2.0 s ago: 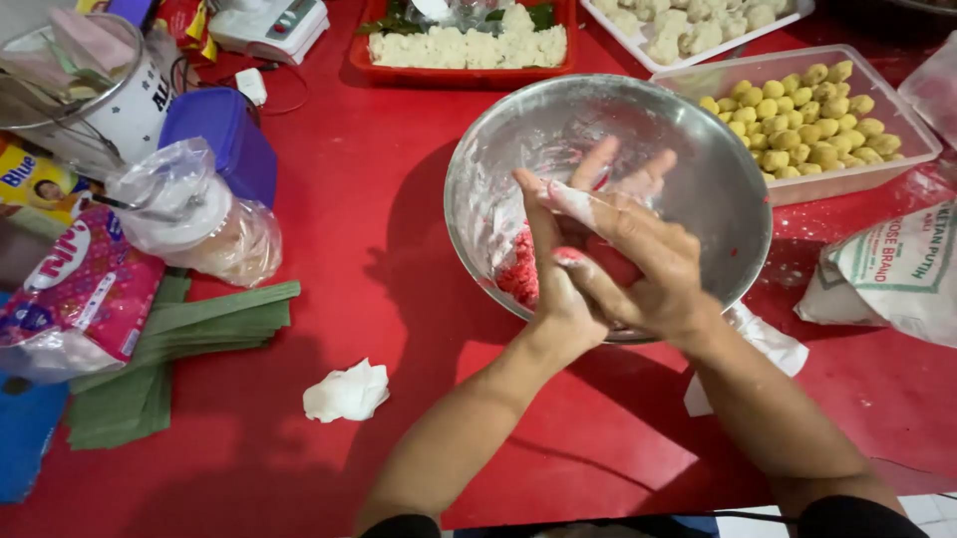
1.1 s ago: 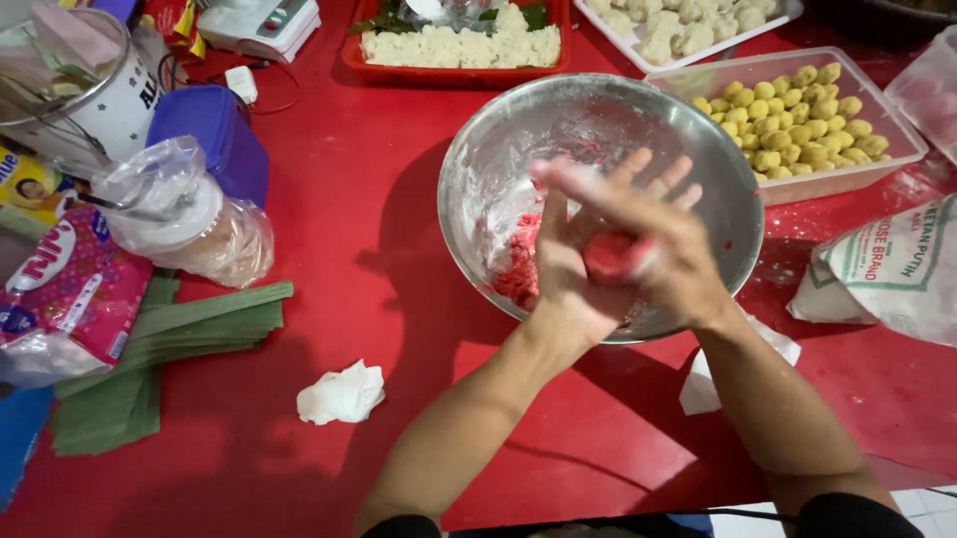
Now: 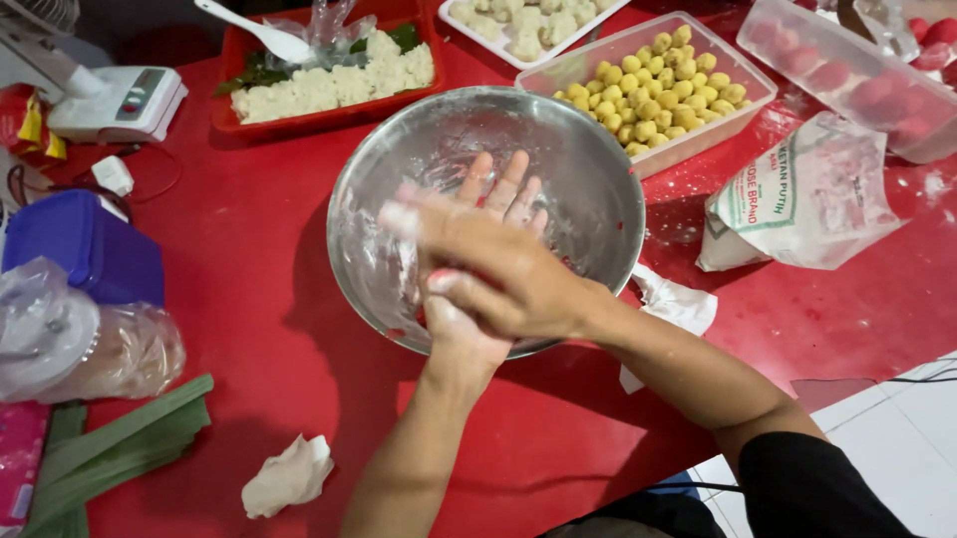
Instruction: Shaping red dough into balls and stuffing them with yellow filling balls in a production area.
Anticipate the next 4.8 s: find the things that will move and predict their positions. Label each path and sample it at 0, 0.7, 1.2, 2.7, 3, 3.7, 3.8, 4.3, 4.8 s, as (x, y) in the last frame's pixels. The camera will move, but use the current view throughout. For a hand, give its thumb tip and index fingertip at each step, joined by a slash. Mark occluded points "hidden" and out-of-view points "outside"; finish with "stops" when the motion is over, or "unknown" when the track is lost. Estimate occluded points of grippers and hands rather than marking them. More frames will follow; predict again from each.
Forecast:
red dough ball: (440, 275) (410, 252) (502, 166) hidden hidden hidden hidden hidden hidden
left hand: (419, 207)/(487, 156) (314, 208)/(377, 149) (359, 178)/(388, 150) (399, 191)/(412, 168) (396, 189)/(406, 165) (387, 190)/(394, 170) (389, 189)/(396, 169) (395, 190)/(403, 170) (397, 191)/(402, 170)
right hand: (430, 272)/(398, 221) (400, 250)/(366, 230) (512, 145)/(475, 138) unknown

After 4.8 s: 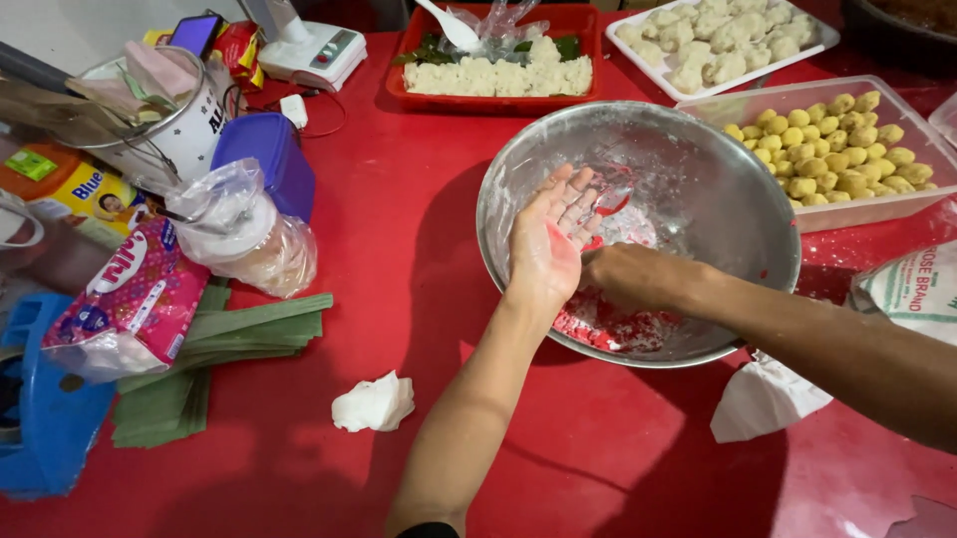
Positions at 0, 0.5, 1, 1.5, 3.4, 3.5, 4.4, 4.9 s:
piece of red dough: hidden hidden (623, 257) (594, 242) (579, 224) (585, 224) (591, 250) (594, 252)
left hand: (561, 184)/(569, 166) (563, 185)/(570, 168) (559, 187)/(568, 170) (582, 178)/(598, 163) (575, 176)/(586, 169) (582, 176)/(591, 169) (575, 187)/(601, 176) (566, 180)/(613, 166)
right hand: (595, 301)/(590, 296) (611, 293)/(607, 288) (624, 277)/(605, 259) (604, 256)/(581, 225) unknown

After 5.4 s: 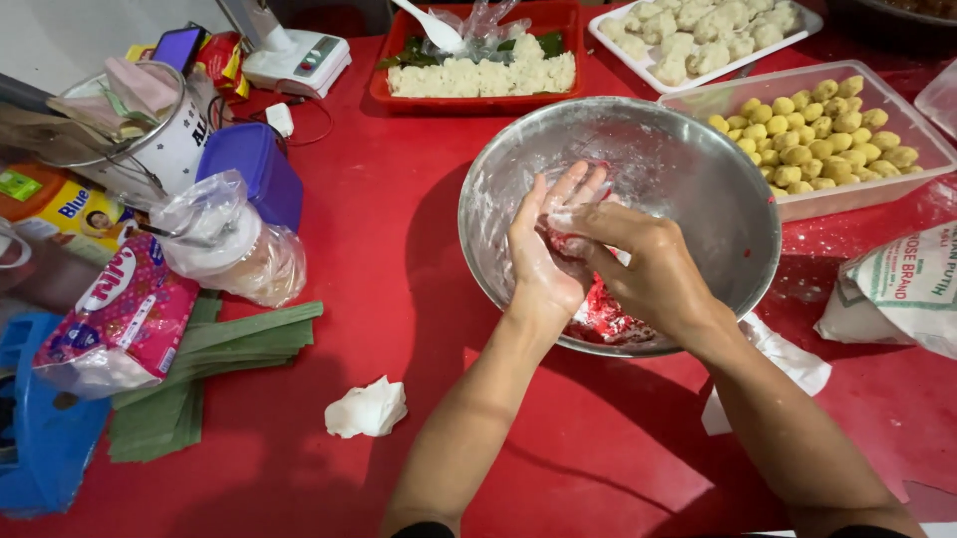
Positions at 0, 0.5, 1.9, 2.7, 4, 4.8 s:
left hand: (535, 182)/(581, 166) (538, 179)/(586, 161) (532, 182)/(574, 158) (521, 184)/(564, 156) (527, 168)/(583, 145) (545, 183)/(569, 163)
right hand: (574, 246)/(554, 226) (583, 239)/(570, 215) (556, 255)/(536, 228) (566, 261)/(549, 232) (573, 252)/(561, 226) (573, 263)/(562, 251)

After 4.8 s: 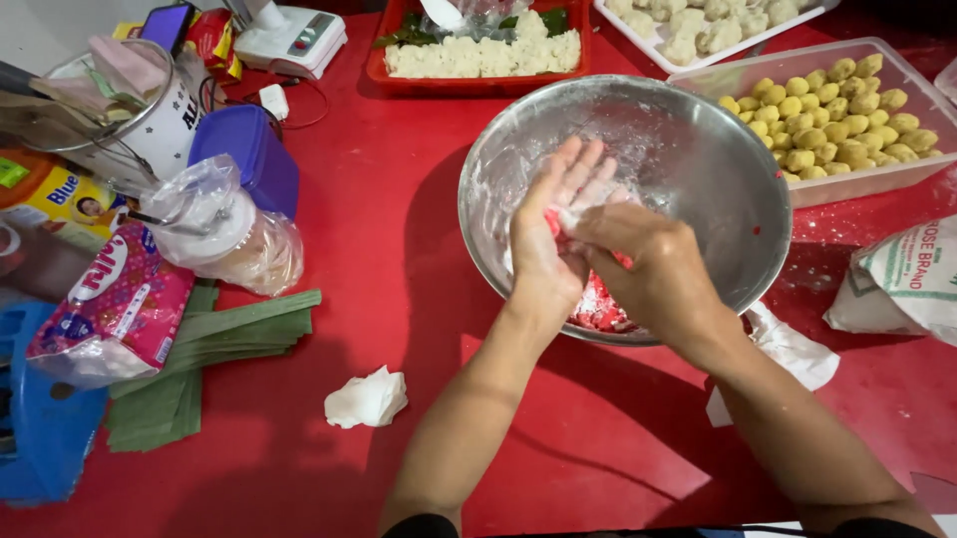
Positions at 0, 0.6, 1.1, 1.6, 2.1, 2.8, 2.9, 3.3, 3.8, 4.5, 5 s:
piece of red dough: (558, 224) (558, 218) (569, 222) (580, 226) (571, 229) (557, 234) (553, 222) (549, 218) (558, 223) stops
left hand: (547, 165)/(573, 144) (517, 155)/(555, 122) (546, 160)/(585, 130) (567, 175)/(588, 139) (525, 161)/(587, 134) (518, 160)/(572, 129) (513, 162)/(561, 131) (511, 149)/(572, 111) (552, 152)/(603, 129) (536, 158)/(580, 115) (539, 158)/(588, 126)
right hand: (576, 248)/(564, 236) (588, 251)/(576, 206) (569, 242)/(556, 221) (605, 238)/(590, 223) (554, 256)/(537, 222) (559, 250)/(541, 219) (560, 250)/(546, 203) (573, 263)/(562, 226) (609, 267)/(554, 251) (580, 275)/(561, 243) (567, 264)/(544, 210)

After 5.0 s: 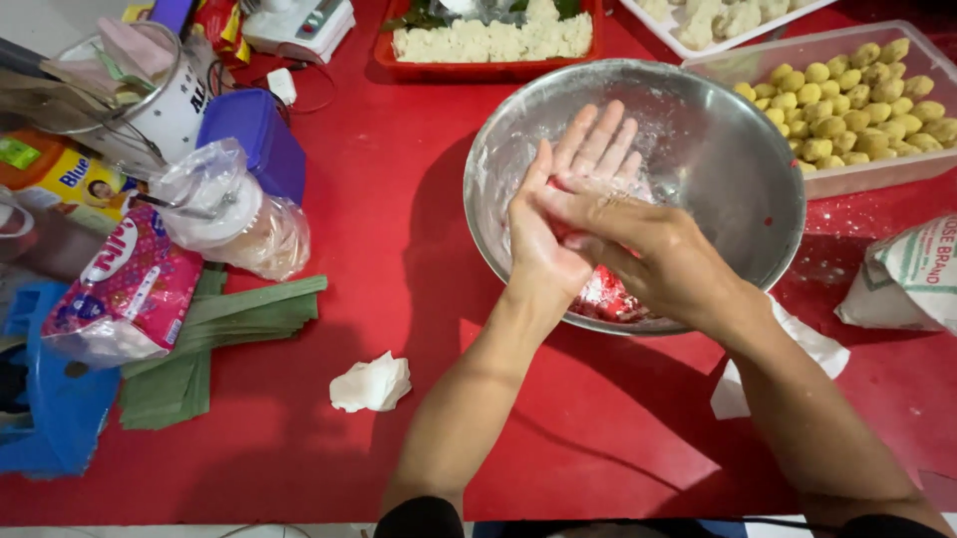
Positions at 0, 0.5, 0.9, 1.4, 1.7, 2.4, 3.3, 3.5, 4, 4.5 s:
piece of red dough: (561, 209) (558, 201) (548, 228) (561, 212) (554, 226) (565, 198) (543, 202) (514, 187) (563, 194) (559, 200)
left hand: (546, 142)/(597, 109) (526, 141)/(571, 83) (513, 136)/(578, 99) (528, 119)/(590, 114) (493, 137)/(567, 101) (545, 137)/(577, 131) (543, 136)/(550, 122) (482, 125)/(518, 117) (514, 137)/(567, 107) (520, 127)/(570, 100)
right hand: (573, 249)/(550, 194) (582, 239)/(577, 208) (565, 265)/(533, 210) (564, 223)/(561, 177) (551, 266)/(531, 197) (583, 232)/(570, 222) (612, 203)/(601, 203) (625, 198)/(618, 192) (565, 221)/(553, 195) (563, 213)/(553, 187)

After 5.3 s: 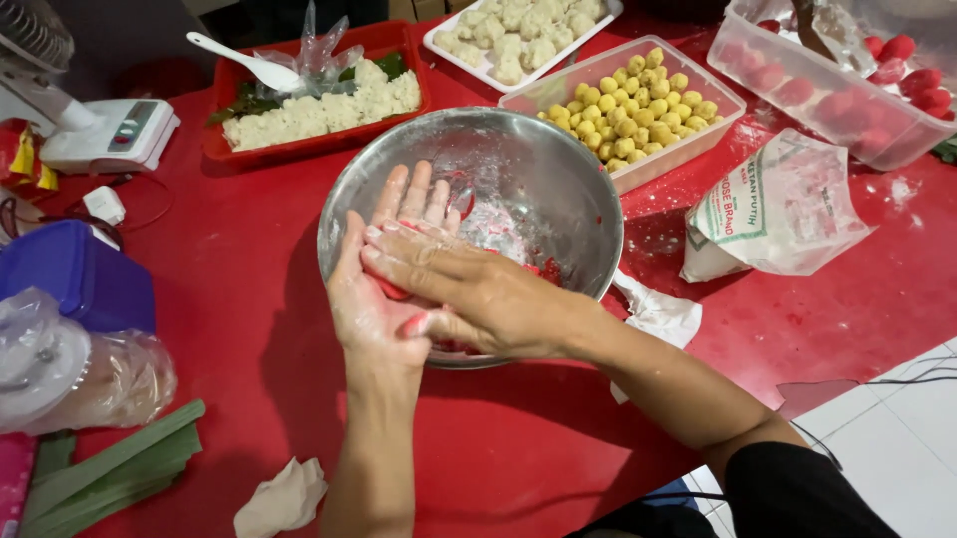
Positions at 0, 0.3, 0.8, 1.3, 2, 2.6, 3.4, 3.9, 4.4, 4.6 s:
piece of red dough: (395, 269) (407, 245) (379, 283) (389, 280) (401, 277) (398, 272) (390, 271) (400, 256) (409, 255) (392, 254)
left hand: (341, 194)/(401, 167) (350, 208)/(418, 175) (323, 204)/(394, 156) (341, 216)/(399, 167) (341, 213)/(398, 165) (339, 215)/(399, 174) (350, 206)/(406, 166) (348, 209)/(393, 169) (349, 208)/(405, 159) (339, 207)/(398, 155)
right hand: (406, 332)/(368, 261) (423, 271)/(401, 235) (394, 348)/(357, 275) (403, 358)/(364, 276) (413, 305)/(372, 260) (406, 307)/(372, 250) (405, 318)/(361, 280) (405, 306)/(385, 238) (433, 262)/(395, 221) (429, 301)/(397, 259)

